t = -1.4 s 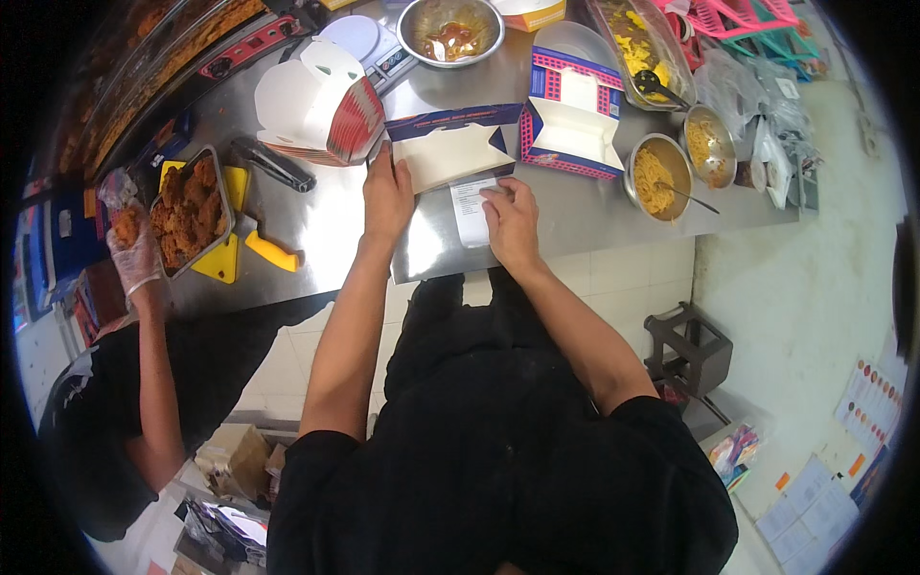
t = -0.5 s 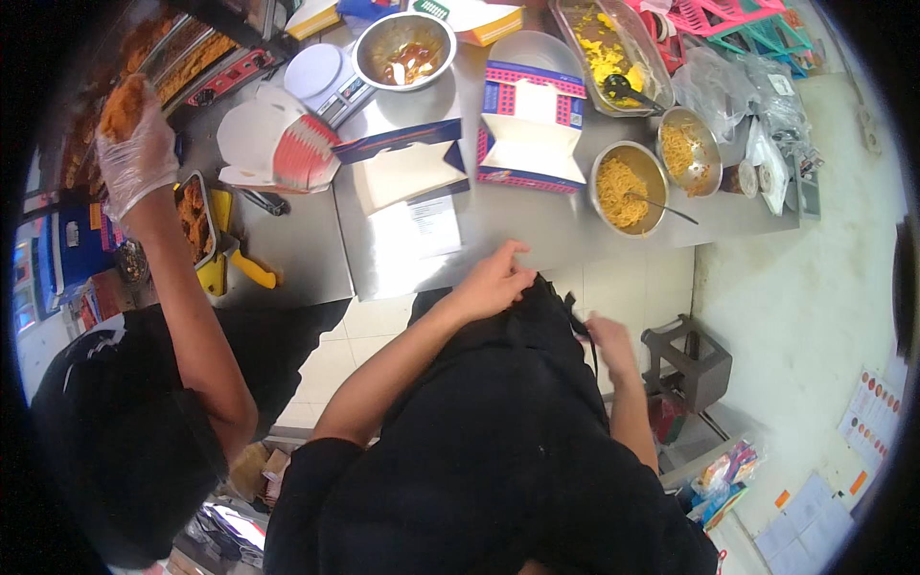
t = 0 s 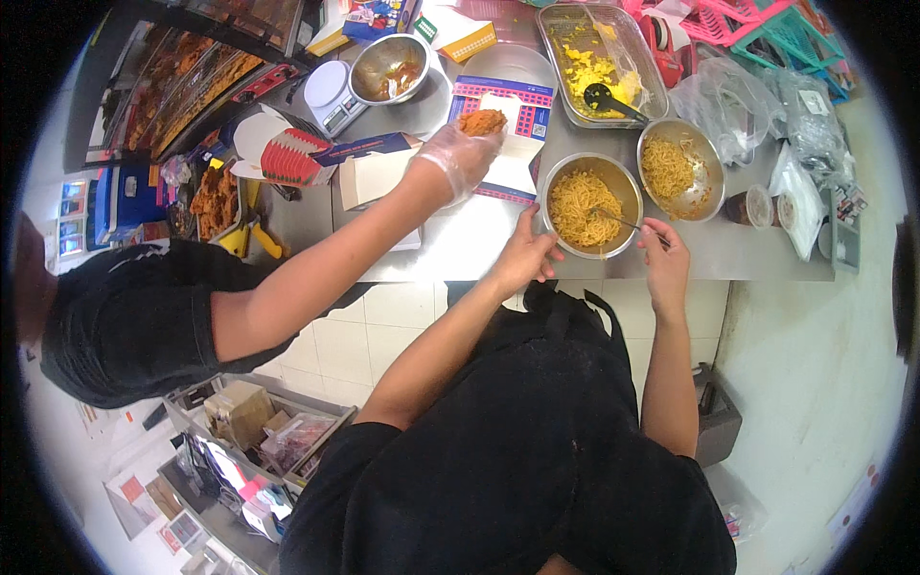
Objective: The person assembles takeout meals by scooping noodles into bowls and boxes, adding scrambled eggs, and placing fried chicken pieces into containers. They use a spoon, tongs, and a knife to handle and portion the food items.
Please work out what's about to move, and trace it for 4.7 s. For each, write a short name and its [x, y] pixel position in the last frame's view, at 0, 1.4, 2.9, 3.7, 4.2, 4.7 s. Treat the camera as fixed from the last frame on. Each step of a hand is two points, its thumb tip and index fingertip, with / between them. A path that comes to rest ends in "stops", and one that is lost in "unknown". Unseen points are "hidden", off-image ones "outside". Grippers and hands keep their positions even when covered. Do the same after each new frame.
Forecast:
steel mixing bowl for noodles: [591, 206] [591, 206] [509, 254] [471, 129] [488, 103] [484, 108]
metal fork: [622, 221] [727, 242] [524, 252] [469, 148] [492, 138] [542, 146]
left hand: [555, 236]/[532, 207] [628, 155]/[614, 149] [478, 287]/[483, 272] [442, 173]/[414, 120] [467, 148]/[433, 103] [466, 154]/[434, 122]
right hand: [644, 227]/[645, 221] [731, 254]/[721, 242] [573, 271]/[567, 262] [527, 172]/[526, 153] [539, 171]/[538, 156] [572, 176]/[567, 179]

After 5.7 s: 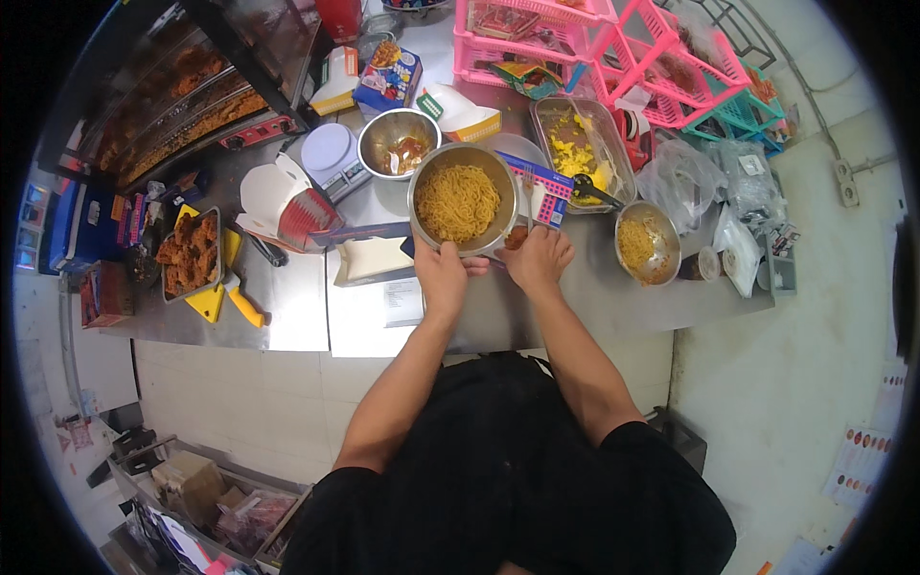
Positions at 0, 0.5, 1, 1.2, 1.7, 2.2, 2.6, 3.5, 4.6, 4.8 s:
steel mixing bowl for noodles: [463, 200] [448, 190] [403, 184] [408, 183] [489, 199] [518, 210] [527, 216] [547, 230] [543, 191] [554, 195]
metal fork: [529, 208] [546, 192] [541, 103] [514, 100] [602, 143] [545, 248] [531, 265] [548, 268] [550, 254] [550, 251]
fried chicken piece: [516, 237] [523, 233] [529, 121] [510, 134] [511, 156] stops
left hand: [449, 247]/[428, 215] [436, 242]/[428, 220] [396, 238]/[388, 221] [399, 241]/[392, 222] [457, 241]/[439, 208] [469, 236]/[461, 187] [477, 239]/[471, 192] [485, 230]/[505, 191] [488, 195]/[487, 152] [493, 198]/[497, 150]
right hand: [508, 250]/[534, 237] [512, 246]/[541, 235] [520, 137]/[549, 121] [506, 146]/[531, 127] [607, 169]/[608, 187] [555, 280]/[556, 267] [541, 297]/[544, 289] [561, 284]/[561, 278] [573, 257]/[572, 255] [562, 263]/[559, 261]

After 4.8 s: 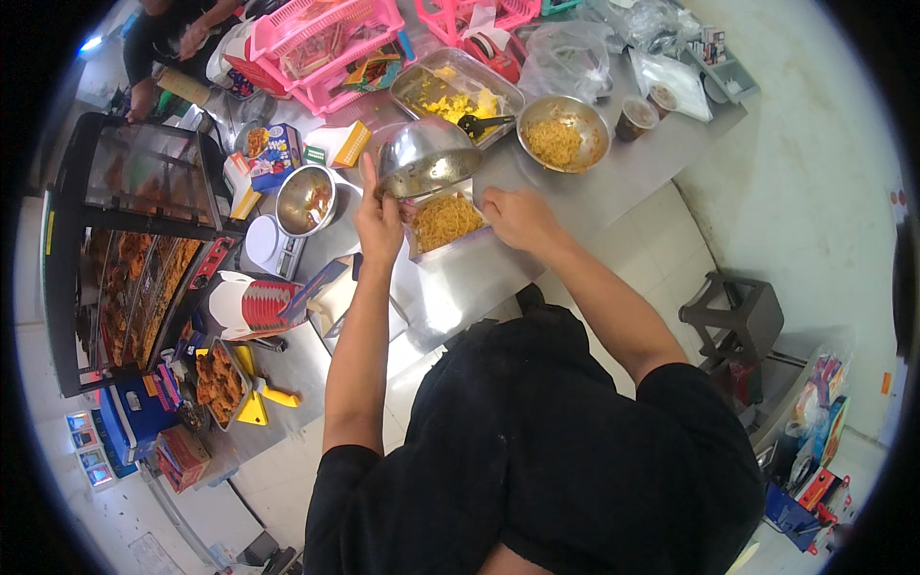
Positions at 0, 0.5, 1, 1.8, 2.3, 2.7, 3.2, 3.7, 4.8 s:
steel mixing bowl for noodles: [425, 157] [440, 169] [356, 169] [450, 233] [537, 223] stops
metal fork: [471, 201] [480, 214] [452, 205] [542, 183] [504, 189] [474, 212] [474, 211] [487, 205] [489, 192]
pink and blue takeout box: [444, 216] [444, 216] [444, 216] [444, 216] [444, 216] [444, 216] [444, 216] [430, 196] [428, 201]
left hand: [389, 193]/[364, 156] [397, 207]/[381, 166] [354, 212]/[357, 202] [427, 288]/[434, 280] [529, 256]/[527, 250] [447, 285]/[445, 280] [419, 275]/[407, 272] [428, 259]/[410, 233] [434, 266]/[402, 236]
right hand: [487, 204]/[487, 204] [503, 222]/[503, 224] [480, 211]/[486, 216] [570, 190]/[568, 208] [539, 180]/[530, 185] [502, 197]/[497, 201] [501, 195]/[498, 200] [512, 185]/[514, 188] [515, 165]/[511, 176]

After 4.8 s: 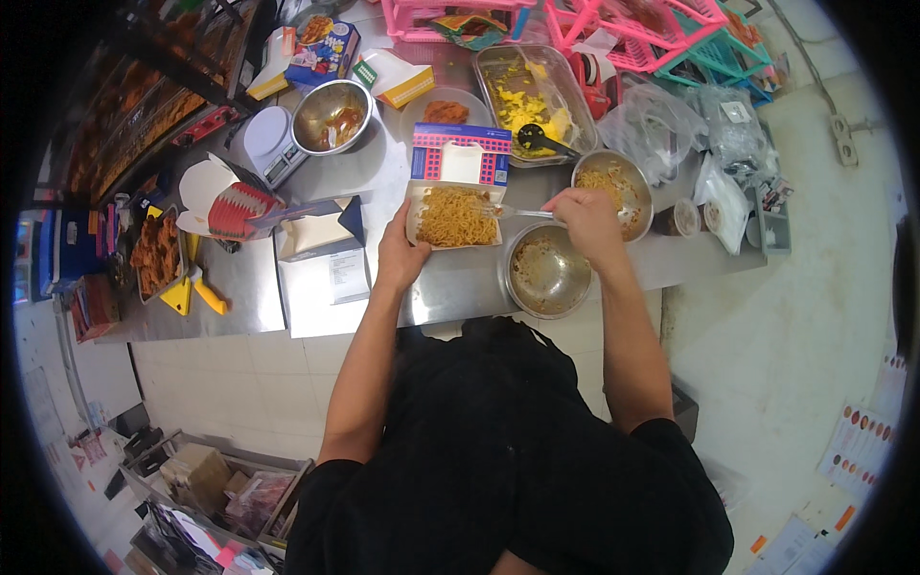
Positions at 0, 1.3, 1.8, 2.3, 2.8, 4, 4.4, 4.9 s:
metal fork: [517, 213] [514, 186] [662, 123] [642, 217] [528, 213] [502, 233] [481, 239] [565, 286]
fried chicken piece: [446, 112] [446, 112] [446, 112] [446, 112] [446, 112] [445, 155] [452, 210] [452, 210]
left hand: [422, 245]/[406, 200] [430, 247]/[411, 201] [432, 247]/[416, 203] [430, 247]/[415, 199] [423, 234]/[416, 203] [442, 176]/[425, 132] [424, 266]/[407, 228] [349, 400]/[364, 402]
right hand: [558, 204]/[546, 210] [577, 180]/[558, 183] [726, 131]/[704, 125] [669, 211]/[670, 220] [566, 214]/[555, 213] [530, 255]/[525, 245] [526, 258]/[519, 250] [604, 310]/[616, 306]

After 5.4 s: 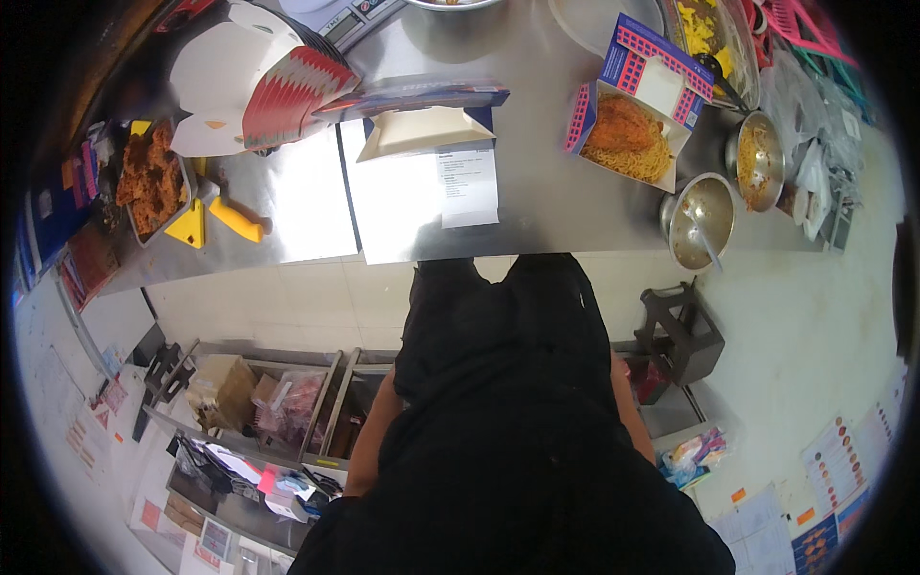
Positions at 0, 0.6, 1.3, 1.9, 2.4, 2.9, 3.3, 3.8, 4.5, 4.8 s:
pink and blue takeout box: [638, 108] [638, 108] [638, 108] [638, 108] [649, 106] [631, 118] [635, 119] [625, 142] stops
black serving spoon: [717, 76] [717, 76] [717, 76] [717, 76] [717, 74] [732, 59] [716, 61] [699, 68] [700, 39] [694, 58]
left hand: [420, 339]/[443, 345] [353, 310]/[358, 304] [379, 299]/[383, 295] [428, 273]/[434, 257] [624, 132]/[633, 121] [680, 84]/[681, 62] [679, 101]/[672, 63] [669, 108]/[666, 94] [663, 115]/[665, 77] [660, 121]/[663, 78]
right hand: [604, 338]/[598, 342] [590, 297]/[585, 304] [590, 285]/[586, 300] [579, 315]/[585, 338] [733, 97]/[732, 93] [731, 88]/[731, 83] [704, 88]/[701, 84] [695, 91]/[695, 92] [695, 68]/[698, 68] [690, 85]/[691, 86]

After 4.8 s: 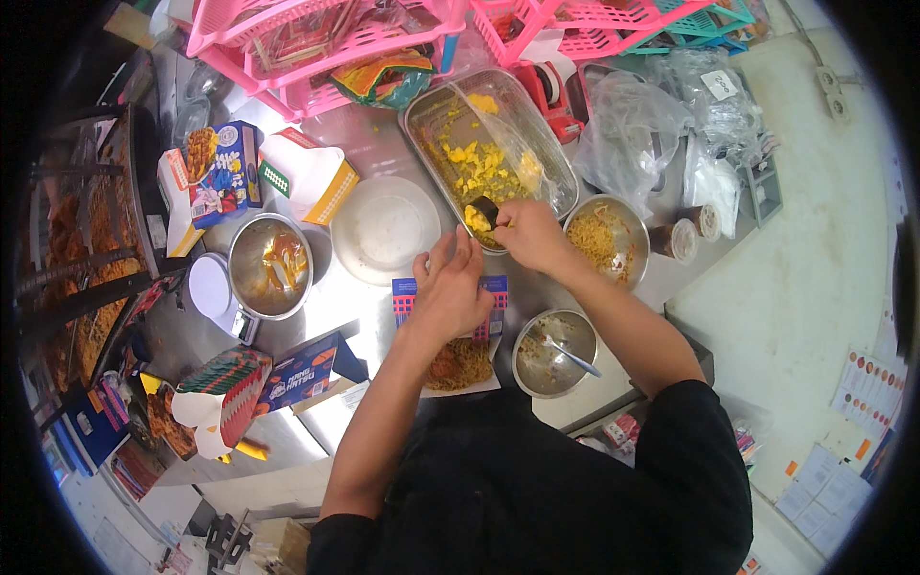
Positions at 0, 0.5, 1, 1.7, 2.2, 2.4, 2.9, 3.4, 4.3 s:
black serving spoon: [483, 213] [494, 218] [509, 217] [477, 352] [518, 320] [514, 222] [496, 192] stops
left hand: [478, 293]/[471, 244] [467, 276]/[470, 231] [465, 273]/[478, 233] [420, 436]/[428, 412] [395, 469]/[407, 463] [391, 482]/[404, 480] [385, 477]/[385, 479] [377, 449]/[369, 452] [380, 428]/[373, 423]
right hand: [500, 230]/[503, 227] [510, 227]/[515, 223] [529, 232]/[534, 226] [494, 370]/[497, 369] [531, 337]/[538, 329] [529, 233]/[536, 225] [537, 382]/[542, 383] [514, 449]/[515, 440] [624, 215]/[621, 206]

